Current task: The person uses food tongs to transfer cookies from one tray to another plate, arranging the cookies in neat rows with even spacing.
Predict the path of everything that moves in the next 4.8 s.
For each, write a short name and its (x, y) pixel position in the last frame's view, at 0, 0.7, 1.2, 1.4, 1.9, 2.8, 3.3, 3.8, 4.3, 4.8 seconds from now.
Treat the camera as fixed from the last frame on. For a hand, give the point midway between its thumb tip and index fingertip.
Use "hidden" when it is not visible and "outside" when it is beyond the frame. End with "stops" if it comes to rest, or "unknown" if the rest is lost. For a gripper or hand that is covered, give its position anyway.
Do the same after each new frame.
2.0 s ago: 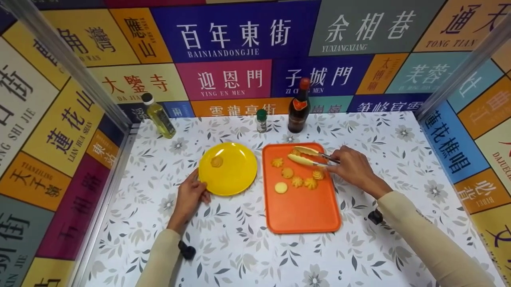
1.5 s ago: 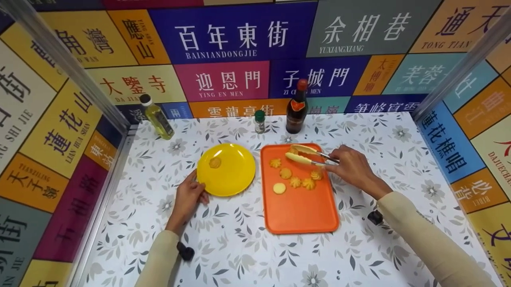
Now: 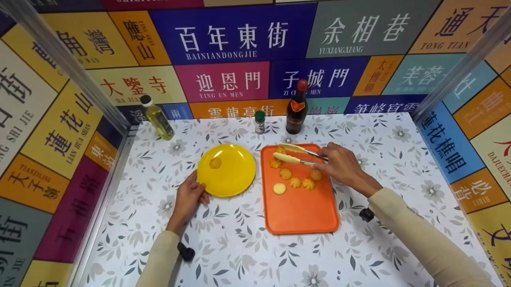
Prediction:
metal tongs with yellow tips: (303, 155) (299, 159) (292, 161) (290, 162) (283, 163) (268, 162) (262, 161) (257, 159) (252, 160) (249, 161)
round golden swirl cookie: (281, 151) (276, 155) (270, 158) (267, 159) (260, 160) (245, 161) (239, 160) (233, 158) (230, 159) (229, 160)
right hand: (319, 158) (314, 160) (309, 163) (306, 163) (299, 163) (283, 161) (274, 160) (267, 157) (264, 160) (262, 160)

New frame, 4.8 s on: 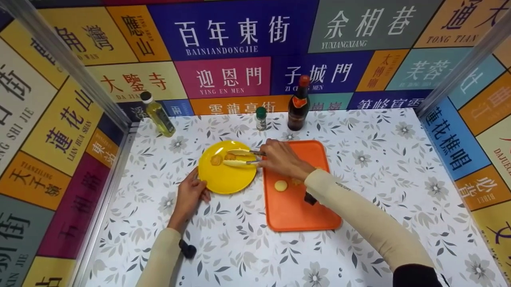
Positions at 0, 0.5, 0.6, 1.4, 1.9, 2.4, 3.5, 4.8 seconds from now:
metal tongs with yellow tips: (251, 158) (250, 158) (251, 157) (269, 151) (277, 150) (284, 153) (294, 160) (299, 161)
right hand: (263, 157) (263, 157) (264, 157) (280, 150) (290, 149) (299, 154) (312, 161) (316, 161)

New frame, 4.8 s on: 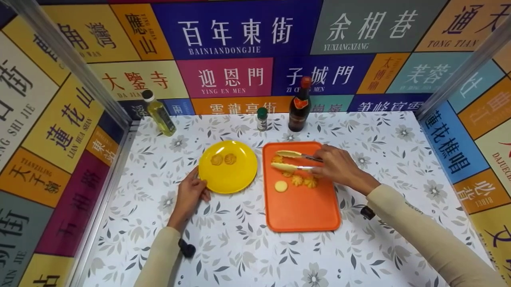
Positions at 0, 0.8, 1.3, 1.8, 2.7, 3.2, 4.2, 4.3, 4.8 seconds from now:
metal tongs with yellow tips: (299, 162) (300, 162) (299, 162) (299, 162) (297, 159) (291, 161) (280, 159) (280, 159) (275, 158)
flower-shaped golden cookie: (277, 159) (277, 160) (277, 160) (276, 160) (273, 157) (268, 158) (257, 158) (255, 158) (251, 158)
right hand: (316, 162) (316, 163) (316, 163) (316, 162) (313, 159) (308, 159) (297, 158) (295, 158) (290, 157)

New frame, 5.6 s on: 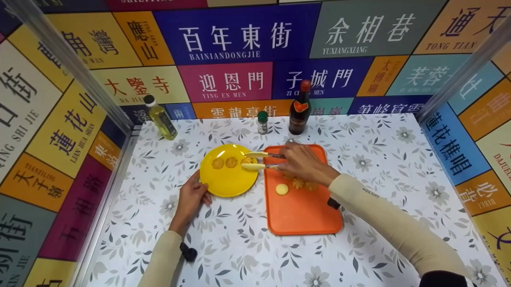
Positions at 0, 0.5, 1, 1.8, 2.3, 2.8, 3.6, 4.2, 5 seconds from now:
metal tongs with yellow tips: (268, 161) (267, 161) (268, 161) (284, 157) (295, 158) (306, 161) (315, 176) (313, 187) (308, 192)
right hand: (283, 159) (279, 160) (282, 160) (299, 156) (311, 158) (323, 163) (334, 179) (332, 188) (325, 192)

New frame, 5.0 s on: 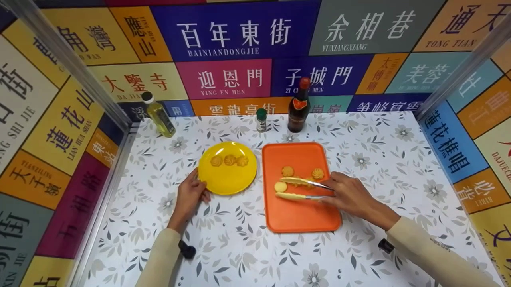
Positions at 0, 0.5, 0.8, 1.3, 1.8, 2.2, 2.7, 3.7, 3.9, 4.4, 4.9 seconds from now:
metal tongs with yellow tips: (307, 190) (304, 189) (303, 188) (302, 185) (299, 179) (291, 175) (280, 171) (267, 169) (264, 169) (259, 169) (256, 169)
smooth pale round cookie: (280, 187) (280, 187) (280, 187) (279, 186) (275, 179) (267, 176) (256, 172) (242, 170) (240, 171) (236, 171) (233, 172)
right hand: (323, 190) (321, 186) (321, 187) (322, 185) (318, 179) (310, 176) (297, 171) (283, 168) (280, 168) (275, 168) (272, 167)

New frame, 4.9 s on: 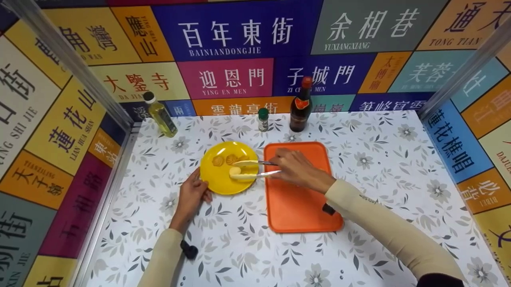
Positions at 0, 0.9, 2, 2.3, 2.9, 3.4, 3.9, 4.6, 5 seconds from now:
metal tongs with yellow tips: (258, 169) (254, 169) (247, 169) (247, 168) (259, 165) (270, 164) (284, 162) (299, 169) (308, 172)
smooth pale round cookie: (235, 171) (231, 170) (225, 169) stops
right hand: (274, 167) (270, 168) (261, 167) (261, 167) (275, 164) (286, 164) (300, 165) (316, 171) (324, 174)

